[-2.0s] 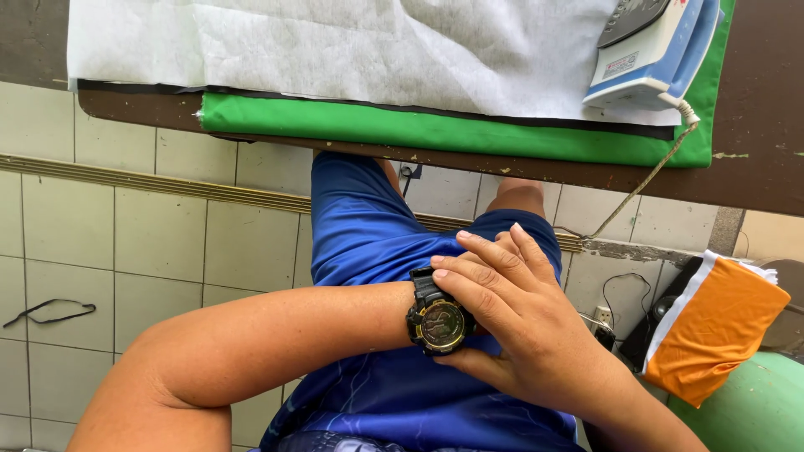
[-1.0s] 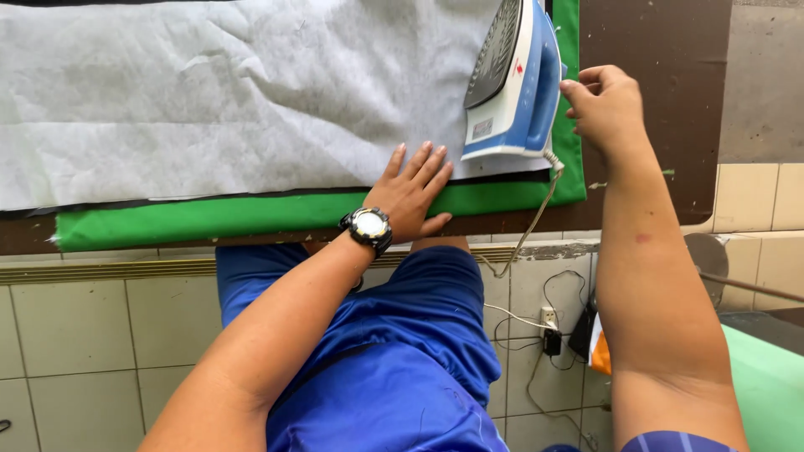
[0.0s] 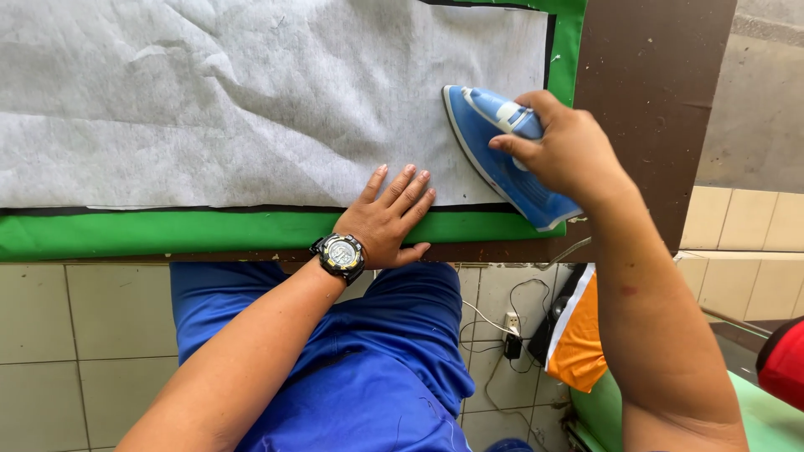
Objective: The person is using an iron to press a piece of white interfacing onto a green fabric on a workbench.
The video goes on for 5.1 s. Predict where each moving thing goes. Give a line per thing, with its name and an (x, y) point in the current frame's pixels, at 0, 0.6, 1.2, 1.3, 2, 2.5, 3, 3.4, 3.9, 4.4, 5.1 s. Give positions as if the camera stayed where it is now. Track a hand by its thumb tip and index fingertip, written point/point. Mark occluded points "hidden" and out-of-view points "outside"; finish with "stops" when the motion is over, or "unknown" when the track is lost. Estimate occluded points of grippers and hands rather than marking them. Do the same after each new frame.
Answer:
blue and white steam iron: (509, 153) (495, 100) (477, 175) (466, 197) (453, 84) (452, 72) (422, 184) (414, 93) (406, 47) (377, 152) (360, 142)
left hand: (427, 244)/(434, 192) (429, 244)/(433, 191) (424, 250)/(426, 198) (409, 252)/(411, 200) (373, 248)/(372, 207) (390, 151)/(380, 97) (221, 150)/(177, 82) (170, 193)/(101, 128) (165, 190)/(103, 140) (167, 191)/(94, 141) (169, 184)/(96, 137)
right hand: (496, 142)/(516, 108) (468, 78)/(507, 57) (456, 176)/(487, 151) (446, 208)/(477, 173) (421, 66)/(460, 36) (421, 47)/(468, 11) (399, 188)/(437, 164) (381, 75)/(421, 40) (372, 16)/outside (343, 151)/(382, 128) (334, 134)/(361, 98)

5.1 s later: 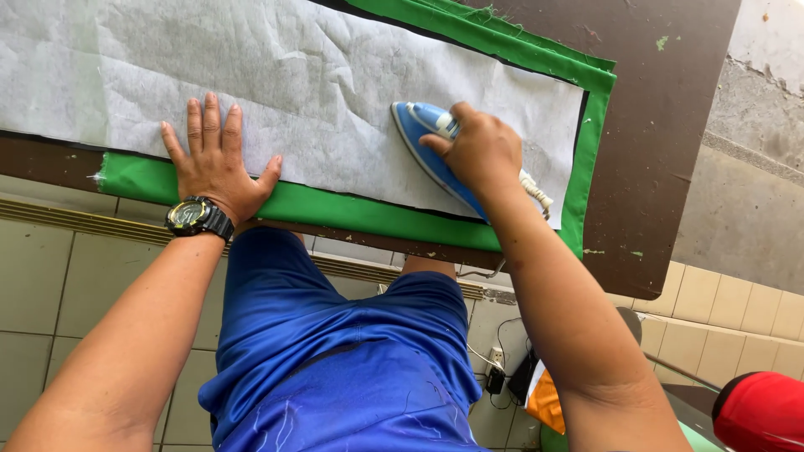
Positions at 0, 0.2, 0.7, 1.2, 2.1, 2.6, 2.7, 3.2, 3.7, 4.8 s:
blue and white steam iron: (442, 153) (452, 117) (465, 79) (463, 186) (509, 80) (494, 174) (490, 193) (509, 120) (509, 93) (451, 81)
left hand: (278, 158)/(236, 108) (278, 160)/(237, 108) (278, 159)/(237, 107) (284, 167)/(265, 114) (438, 245)/(458, 198) (440, 245)/(452, 207) (442, 245)/(451, 207) (443, 242)/(452, 203) (444, 242)/(451, 203) (379, 247)/(404, 198)
right hand: (429, 142)/(454, 119) (432, 97)/(467, 74) (444, 55)/(482, 26) (449, 182)/(479, 166) (478, 57)/(521, 62) (483, 178)/(506, 153) (484, 200)/(505, 176) (495, 106)/(527, 90) (493, 70)/(530, 52) (429, 55)/(466, 31)

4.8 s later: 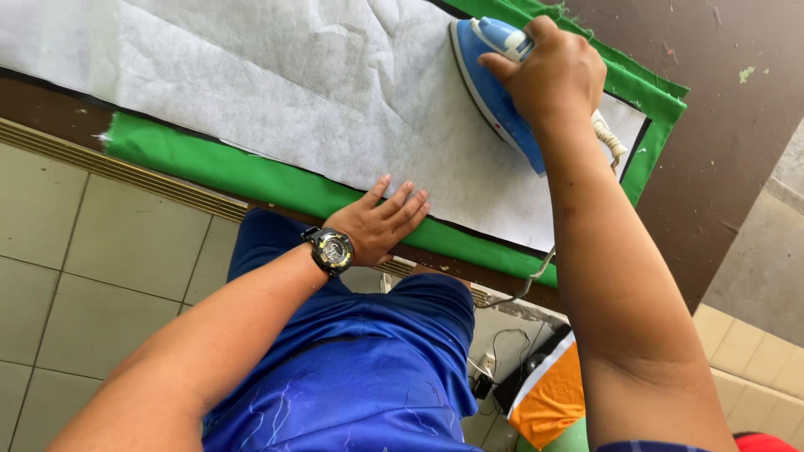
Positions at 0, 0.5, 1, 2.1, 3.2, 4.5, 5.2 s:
blue and white steam iron: (502, 88) (471, 149) (453, 200) (460, 211) (543, 73) (567, 122) (578, 143)
left hand: (392, 251)/(427, 207) (387, 249)/(423, 207) (388, 247)/(421, 208) (389, 248)/(421, 209) (393, 247)/(421, 204) (498, 239)/(526, 192) (504, 220)/(520, 164)
right hand: (484, 55)/(531, 33) (457, 143)/(492, 119) (440, 199)/(475, 175) (458, 199)/(490, 186) (527, 40)/(573, 20) (557, 79)/(602, 112) (569, 129)/(610, 135)

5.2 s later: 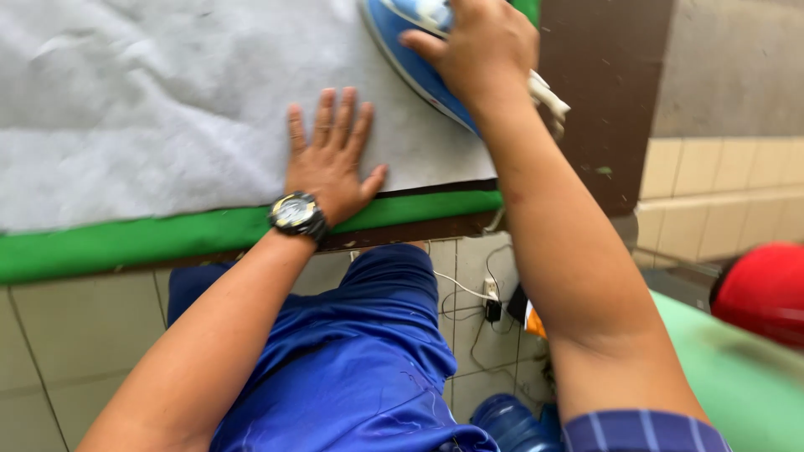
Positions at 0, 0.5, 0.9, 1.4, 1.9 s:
blue and white steam iron: (425, 48) (440, 9) (454, 63) (465, 59) (474, 54)
left hand: (386, 170)/(370, 103) (390, 173)/(368, 111) (383, 171)/(366, 105) (431, 150)/(415, 81) (417, 167)/(407, 100)
right hand: (405, 37)/(453, 21) outside/(459, 0) (430, 49)/(479, 38) unknown

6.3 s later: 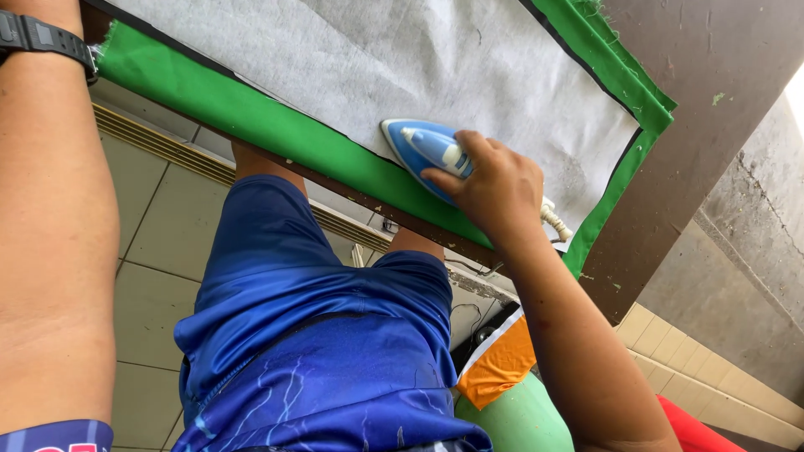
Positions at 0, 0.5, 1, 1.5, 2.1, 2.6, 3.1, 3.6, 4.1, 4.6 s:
blue and white steam iron: (440, 163) (509, 61) (500, 102) (492, 141) (539, 85) (554, 79) (519, 183) (529, 173) (571, 120) (577, 110)
right hand: (432, 176)/(459, 139) (493, 46)/(537, 9) unknown

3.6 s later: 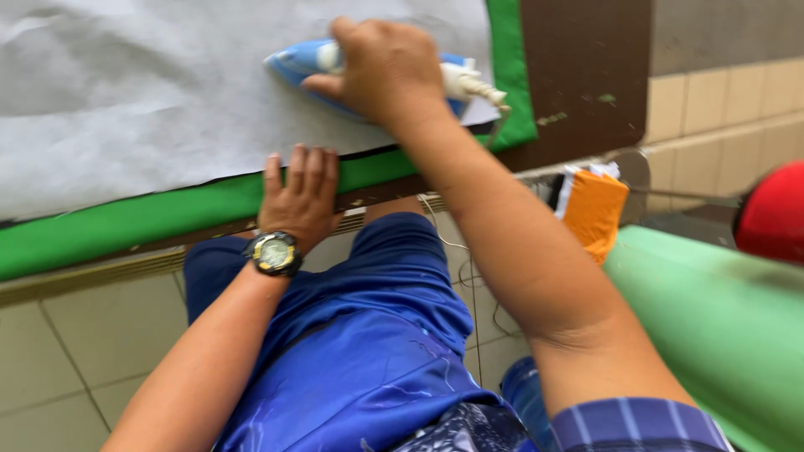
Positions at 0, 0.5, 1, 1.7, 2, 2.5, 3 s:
blue and white steam iron: (354, 78) outside outside (377, 122) (383, 23) outside outside
left hand: (337, 203)/(331, 150) (336, 190)/(329, 151) (326, 184)/(326, 152) (331, 187)/(328, 155) (322, 183)/(325, 152) (375, 204)/(333, 143) (395, 101)/(364, 28)
right hand: (308, 82)/(349, 52) outside outside (361, 136)/(401, 99) (345, 7)/outside outside outside

